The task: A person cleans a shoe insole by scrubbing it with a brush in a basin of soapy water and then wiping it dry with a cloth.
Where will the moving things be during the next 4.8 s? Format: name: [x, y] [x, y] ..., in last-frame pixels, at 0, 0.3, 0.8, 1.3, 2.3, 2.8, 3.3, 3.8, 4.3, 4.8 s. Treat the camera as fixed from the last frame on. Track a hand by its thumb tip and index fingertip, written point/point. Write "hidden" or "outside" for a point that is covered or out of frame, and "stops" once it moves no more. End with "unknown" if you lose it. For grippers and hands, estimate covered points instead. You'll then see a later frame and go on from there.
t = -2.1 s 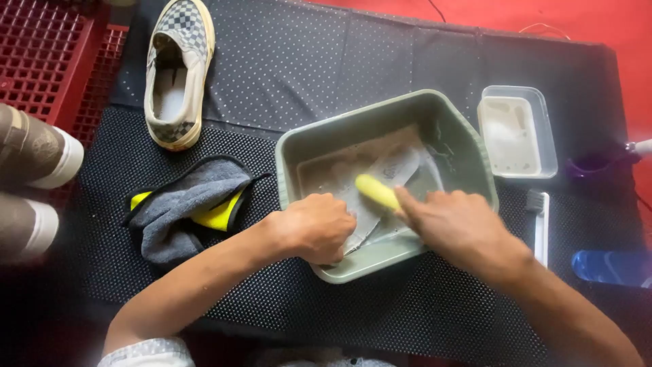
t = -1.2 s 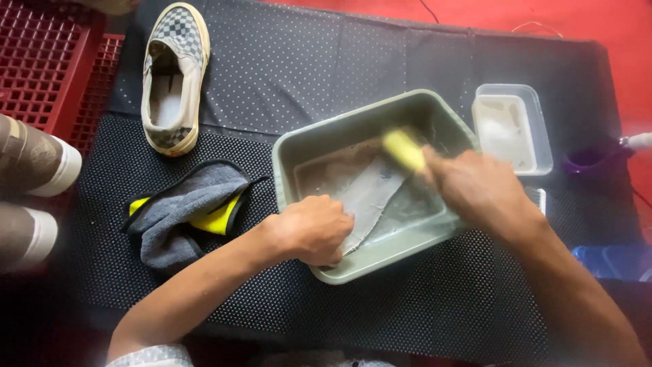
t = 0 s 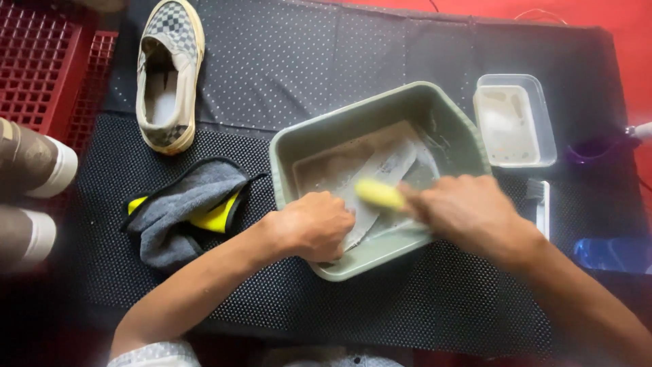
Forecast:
yellow scrub brush: [387, 196] [407, 155] [386, 180] [390, 200] [412, 182] [415, 182] [428, 166] [429, 170] [421, 167] [441, 155]
gray shoe insole: [363, 208] [368, 194] [366, 201] [370, 182] [367, 197] stops
right hand: [421, 214]/[419, 215] [442, 185]/[426, 160] [418, 202]/[407, 192] [415, 216]/[417, 213] [429, 194]/[447, 199] [441, 188]/[449, 194] [469, 169]/[459, 169] [467, 175]/[460, 174] [455, 174]/[453, 175] [477, 183]/[462, 155]

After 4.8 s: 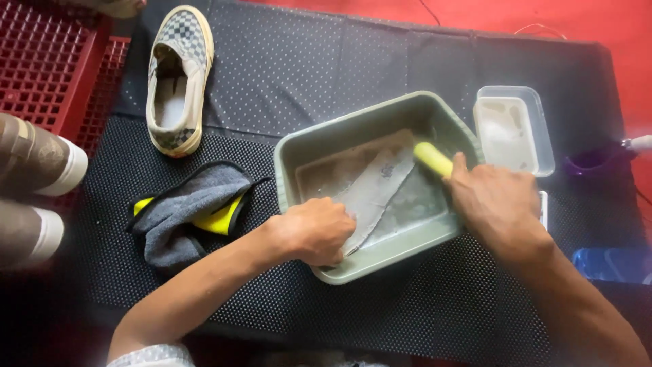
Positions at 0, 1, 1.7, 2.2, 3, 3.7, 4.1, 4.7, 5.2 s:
yellow scrub brush: [438, 162] [418, 155] [364, 199] [362, 216] [426, 162] [378, 220] [410, 183] [427, 179] [448, 169]
gray shoe insole: [367, 202] [366, 201] [373, 185] [364, 194] [366, 201] [365, 196] [363, 201] [369, 198] [371, 204]
left hand: [336, 253]/[331, 238] [338, 254]/[332, 237] [332, 249]/[326, 249] [333, 249]/[329, 249] [326, 239]/[322, 247] [333, 240]/[329, 246] [325, 239]/[321, 246] [334, 250]/[325, 242] [390, 217]/[363, 195]
right hand: [473, 190]/[459, 162] [437, 179]/[437, 158] [391, 218]/[391, 212] [385, 230]/[390, 231] [458, 188]/[453, 168] [399, 235]/[391, 212] [437, 199]/[428, 188] [450, 212]/[444, 170] [472, 213]/[463, 164]

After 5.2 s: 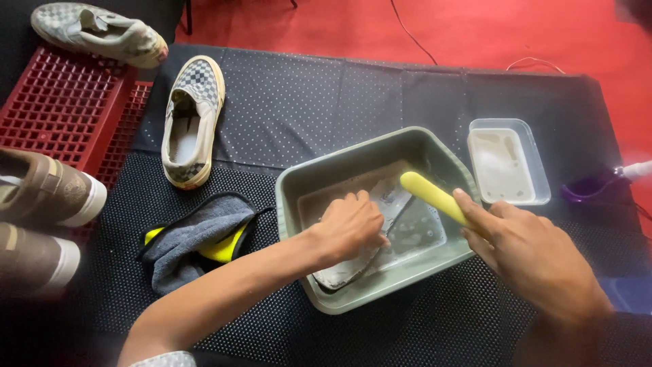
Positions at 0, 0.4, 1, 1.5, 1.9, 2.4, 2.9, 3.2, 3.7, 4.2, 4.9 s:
yellow scrub brush: [440, 200] [453, 202] [458, 205] [434, 195] [419, 192] [388, 194] [396, 185] [387, 227] [393, 214] [411, 187] [382, 198]
gray shoe insole: [369, 233] [369, 235] [365, 232] [363, 233] [348, 239] [349, 242] stops
left hand: [388, 246]/[361, 225] [370, 236]/[362, 218] [367, 210]/[355, 214] [356, 206]/[362, 196] [332, 225]/[356, 234] [336, 235]/[335, 242] [333, 233]/[332, 241] [329, 231]/[333, 242] [331, 228]/[329, 243] [332, 227]/[326, 245] [333, 232]/[334, 243]
right hand: [465, 242]/[455, 195] [479, 252]/[472, 202] [485, 253]/[476, 206] [458, 236]/[449, 195] [436, 225]/[435, 193] [411, 217]/[405, 209] [415, 207]/[410, 203] [411, 240]/[400, 223] [425, 231]/[407, 217] [439, 215]/[429, 193] [414, 222]/[397, 211]

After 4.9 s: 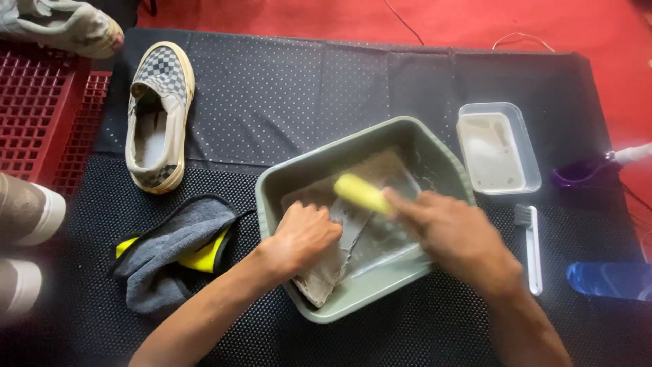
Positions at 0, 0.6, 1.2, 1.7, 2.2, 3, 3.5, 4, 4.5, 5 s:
yellow scrub brush: [370, 197] [367, 204] [391, 202] [368, 243] [372, 230] [374, 199] [425, 197] [462, 208] [501, 211] [450, 205]
gray shoe insole: [339, 244] [339, 246] [339, 243] [333, 251] [335, 247] [337, 244] [336, 241] [334, 234] [372, 218] [366, 226]
left hand: [320, 232]/[321, 243] [322, 235]/[318, 243] [322, 234]/[315, 246] [319, 235]/[323, 237] [320, 231]/[321, 236] [323, 230]/[322, 241] [328, 222]/[316, 231] [375, 184]/[363, 196] [363, 188]/[353, 185] [303, 221]/[290, 235]
right hand: [404, 222]/[385, 209] [397, 222]/[383, 199] [422, 234]/[409, 209] [398, 256]/[384, 241] [398, 243]/[391, 227] [405, 219]/[391, 208] [454, 224]/[444, 192] [489, 239]/[483, 195] [526, 239]/[530, 192] [473, 253]/[468, 200]

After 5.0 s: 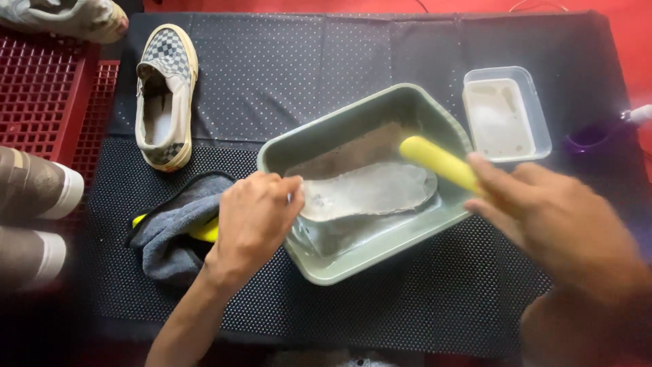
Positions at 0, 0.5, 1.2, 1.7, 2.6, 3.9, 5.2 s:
yellow scrub brush: [449, 167] [418, 171] [394, 157] [375, 172] [390, 143] [400, 169] [390, 182]
left hand: [302, 188]/[290, 202] [312, 228]/[305, 238] [333, 243]/[326, 248] [341, 247]/[337, 256] [332, 253]/[326, 263] [329, 248]/[326, 260] [327, 248]/[325, 259]
right hand: [473, 213]/[468, 161] [443, 207]/[435, 177] [412, 179]/[415, 161] [398, 186]/[395, 173] [407, 169]/[406, 143] [430, 195]/[422, 175] [421, 204]/[420, 191]

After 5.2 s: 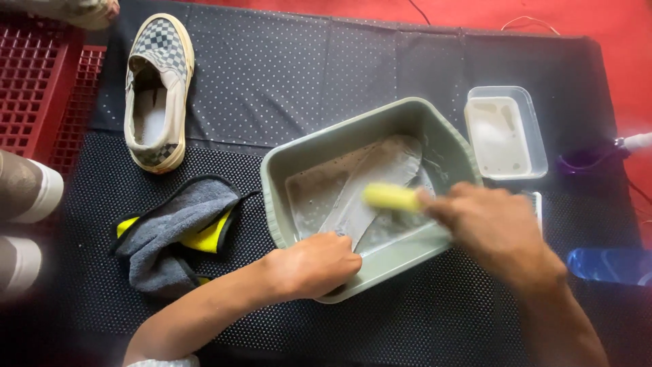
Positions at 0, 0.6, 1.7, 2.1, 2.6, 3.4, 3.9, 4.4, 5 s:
yellow scrub brush: [397, 198] [410, 180] [404, 165] [404, 159] [406, 160] [394, 207] [394, 210] [453, 180] [476, 187]
gray shoe insole: [362, 194] [367, 195] [366, 199] [367, 195] [366, 199] [367, 189] [369, 187] [371, 194] [372, 178]
left hand: [329, 263]/[326, 273] [333, 262]/[329, 273] [332, 261]/[327, 272] [330, 264]/[328, 270] [331, 264]/[327, 271] [327, 261]/[325, 268] [335, 260]/[339, 263] [338, 246]/[338, 226] [328, 186]/[328, 185]
right hand: [429, 223]/[427, 209] [437, 201]/[435, 188] [430, 200]/[426, 168] [424, 181]/[420, 169] [423, 180]/[426, 178] [414, 214]/[422, 217] [415, 220]/[416, 215] [474, 207]/[477, 184] [508, 221]/[504, 186]

